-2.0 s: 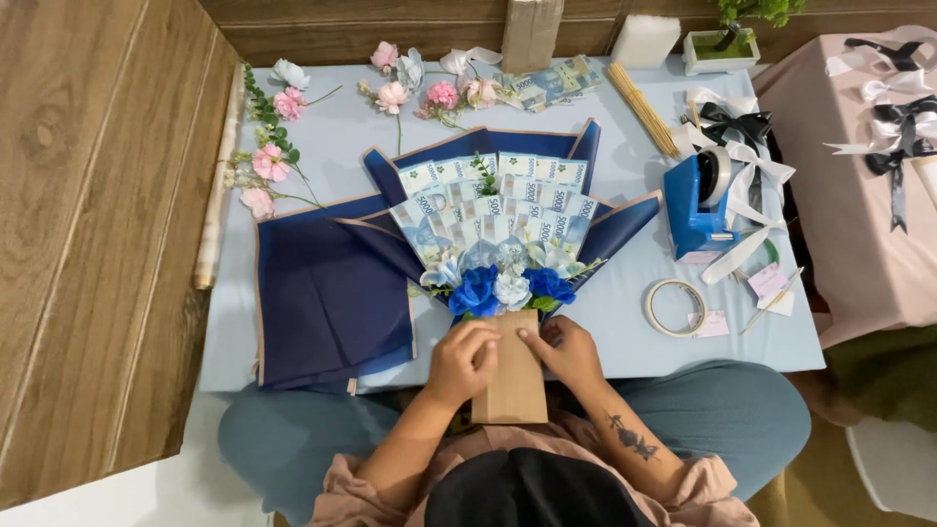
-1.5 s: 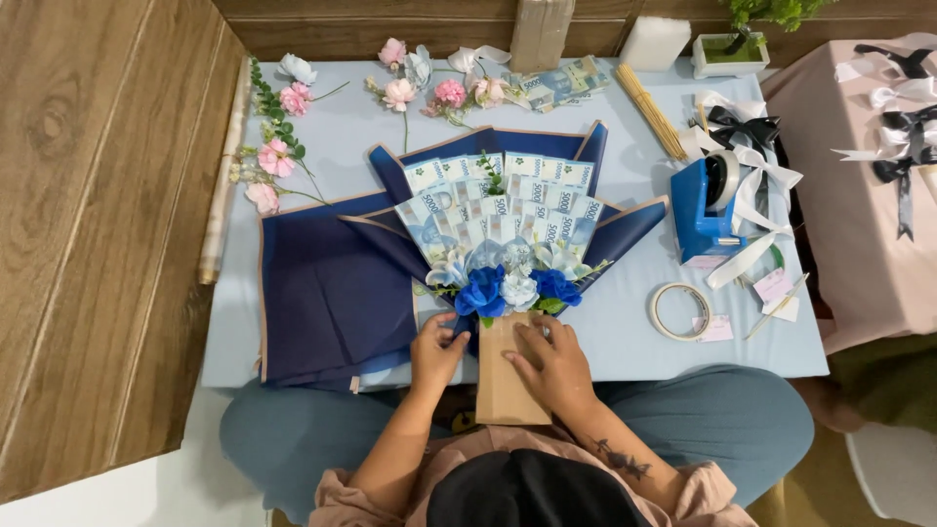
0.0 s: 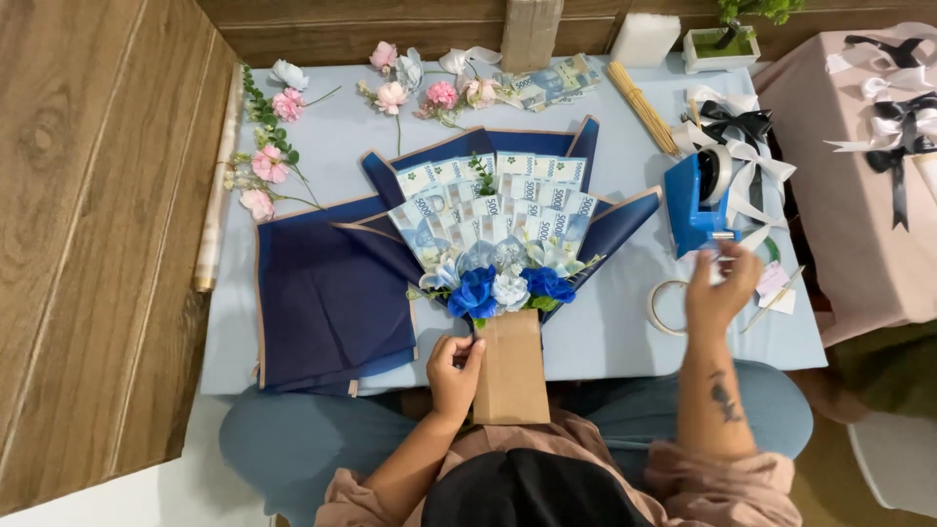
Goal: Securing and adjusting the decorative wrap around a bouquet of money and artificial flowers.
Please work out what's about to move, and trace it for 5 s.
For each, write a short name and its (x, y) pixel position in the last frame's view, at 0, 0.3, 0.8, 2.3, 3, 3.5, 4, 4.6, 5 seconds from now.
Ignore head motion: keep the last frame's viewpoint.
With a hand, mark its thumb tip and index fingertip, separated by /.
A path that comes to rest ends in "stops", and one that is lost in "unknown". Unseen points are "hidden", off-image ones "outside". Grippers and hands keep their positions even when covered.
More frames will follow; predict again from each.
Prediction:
money and flower bouquet: (501, 258) (501, 259) (499, 258) (501, 258) (501, 259) (504, 260) (508, 257) (538, 240) (552, 231)
navy gold-edged wrapping sheet: (335, 293) (335, 293) (335, 293) (335, 293) (335, 293) (335, 293) (335, 293) (329, 294) (397, 288)
left hand: (484, 342)/(474, 345) (483, 347)/(475, 348) (481, 347)/(474, 346) (486, 350)/(478, 355) (482, 349)/(474, 351) (485, 346)/(478, 348) (500, 346)/(453, 319) (411, 361)/(393, 318) (455, 354)/(456, 322)
right hand: (708, 247)/(722, 246) (731, 218)/(723, 232) (722, 249)/(727, 264) (472, 323)/(461, 299) (481, 326)/(478, 299) (506, 343)/(490, 316) (532, 343)/(546, 338) (555, 341)/(559, 327) (565, 340)/(566, 326)

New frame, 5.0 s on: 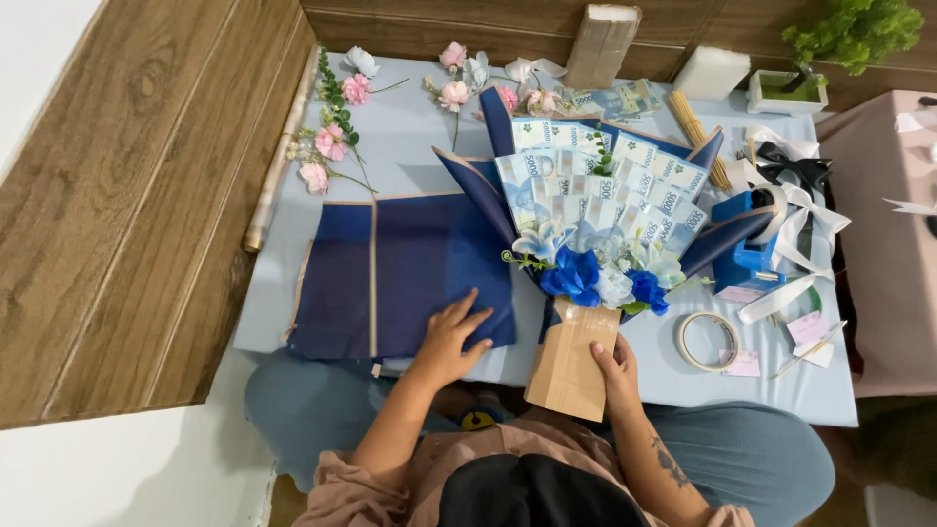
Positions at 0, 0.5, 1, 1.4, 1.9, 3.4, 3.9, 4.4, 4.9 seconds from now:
money and flower bouquet: (597, 239) (594, 236) (574, 245) (570, 246) (573, 246) (552, 253) (547, 260) stops
navy gold-edged wrapping sheet: (442, 272) (489, 283) (483, 294) (473, 283) (484, 283) (472, 285) (469, 294) stops
left hand: (489, 343)/(493, 313) (514, 352)/(507, 308) (420, 350)/(449, 330) (476, 333)/(480, 329) (491, 312)/(497, 309) (484, 326)/(479, 323) (489, 342)/(488, 342) stops
right hand: (597, 345)/(598, 333) (592, 343)/(595, 330) (580, 343)/(584, 332) (575, 344)/(582, 333) (578, 342)/(585, 332) (548, 357)/(577, 340) (550, 364)/(576, 343) (548, 368)/(574, 344) (544, 369)/(570, 345)

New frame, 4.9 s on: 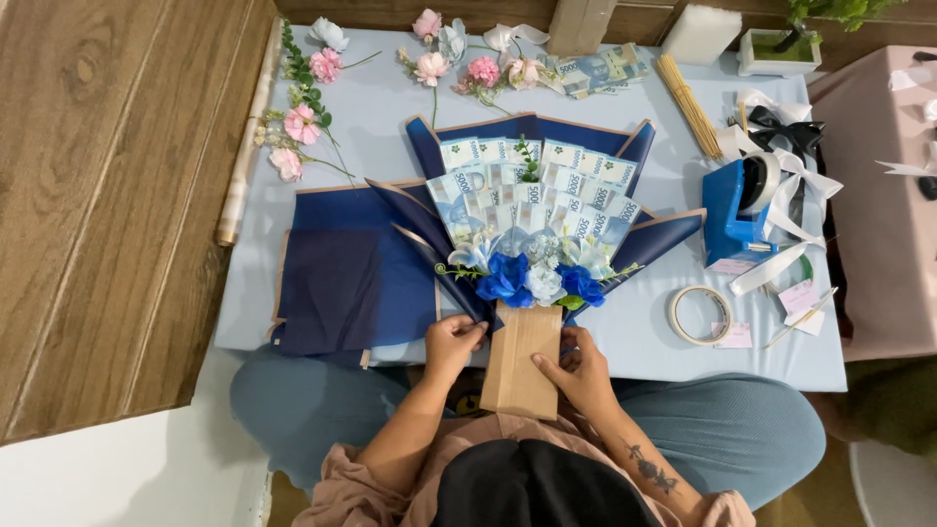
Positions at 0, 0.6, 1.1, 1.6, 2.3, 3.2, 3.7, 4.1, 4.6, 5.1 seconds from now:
left hand: (485, 328)/(478, 324) (484, 320)/(477, 319) (502, 329)/(484, 320) (506, 333)/(474, 318) (515, 337)/(492, 319) (511, 341)/(493, 322) (509, 343)/(476, 318) (508, 344)/(473, 320) (508, 343)/(463, 315) (509, 340)/(453, 316)
right hand: (536, 357)/(562, 330) (532, 358)/(559, 334) (532, 359)/(557, 333) (529, 361)/(556, 337) (537, 360)/(566, 335) (767, 223)/(769, 237) (754, 258)/(755, 273) (749, 258)/(759, 275) (766, 259)/(776, 268) (517, 343)/(505, 293)

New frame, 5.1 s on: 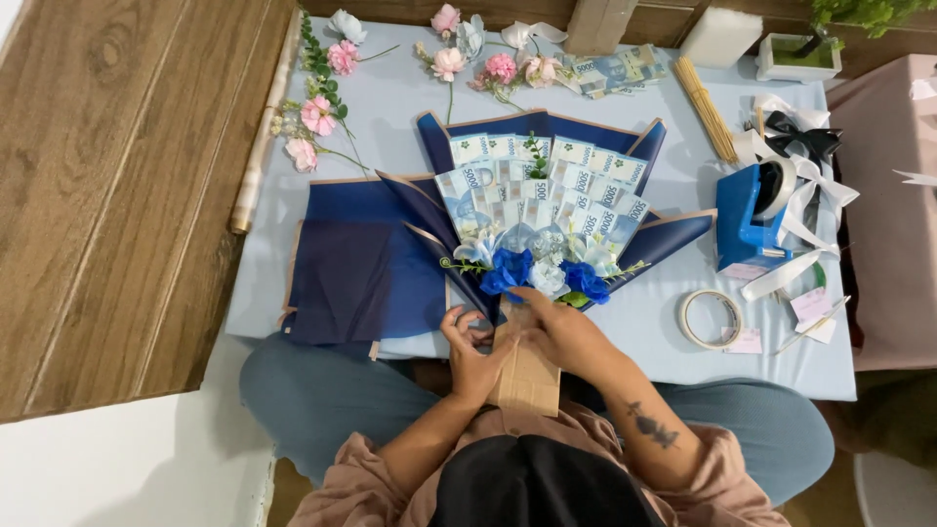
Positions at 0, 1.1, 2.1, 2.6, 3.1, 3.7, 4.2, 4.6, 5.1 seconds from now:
left hand: (518, 335)/(462, 310) (502, 341)/(472, 304) (496, 318)/(485, 301) (495, 316)/(485, 311) (500, 329)/(481, 300) (476, 316)/(466, 288) (488, 315)/(480, 303) (492, 318)/(485, 312) (494, 320)/(487, 313)
right hand: (526, 337)/(515, 287) (502, 332)/(499, 298) (506, 323)/(499, 301) (506, 323)/(499, 297) (505, 322)/(503, 290) (507, 325)/(491, 311) (512, 320)/(500, 308) (511, 323)/(509, 302) (514, 317)/(507, 296)

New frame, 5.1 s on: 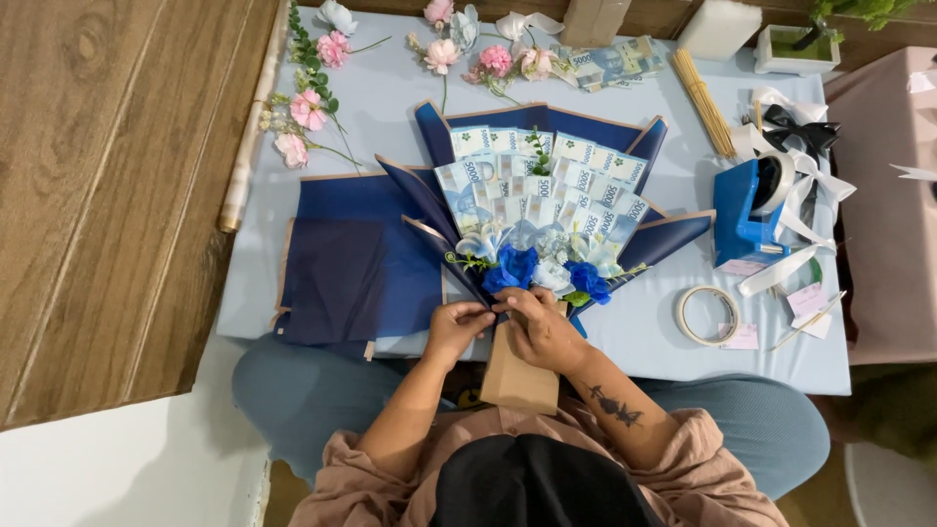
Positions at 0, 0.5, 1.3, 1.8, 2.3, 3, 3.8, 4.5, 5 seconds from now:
left hand: (493, 317)/(486, 310) (491, 315)/(483, 308) (492, 314)/(485, 309) (491, 311)/(486, 306) (493, 310)/(487, 307) (507, 324)/(494, 306) stops
right hand: (515, 314)/(508, 294) (518, 316)/(519, 298) (513, 318)/(514, 291) (510, 322)/(511, 291) (516, 321)/(533, 294) (517, 316)/(515, 294) (505, 307)/(500, 274) (492, 302)/(489, 269) (493, 307)/(485, 285)

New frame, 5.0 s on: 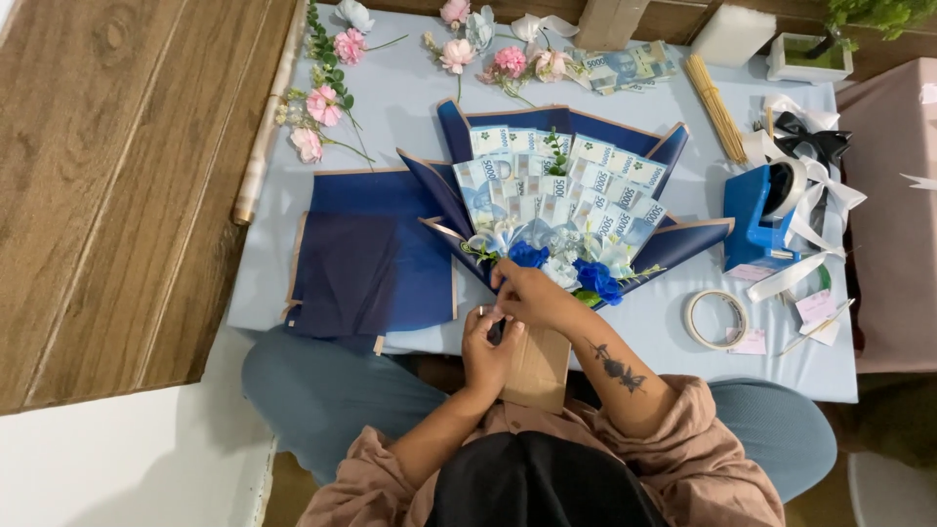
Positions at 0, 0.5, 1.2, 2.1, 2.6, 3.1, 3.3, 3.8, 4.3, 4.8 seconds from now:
left hand: (522, 324)/(510, 319) (511, 327)/(505, 318) (515, 329)/(500, 317) (520, 327)/(506, 317) (520, 327)/(509, 318) (523, 322)/(508, 312) (523, 324)/(508, 315) (522, 325)/(507, 316) (524, 322)/(491, 311) (521, 323)/(493, 309)
right hand: (505, 309)/(497, 287) (494, 329)/(503, 306) (492, 348)/(500, 302) (481, 296)/(498, 304) (501, 294)/(505, 309) (504, 298)/(510, 300) (487, 297)/(498, 302) (493, 297)/(502, 308) (492, 297)/(507, 305) (509, 306)/(521, 309)

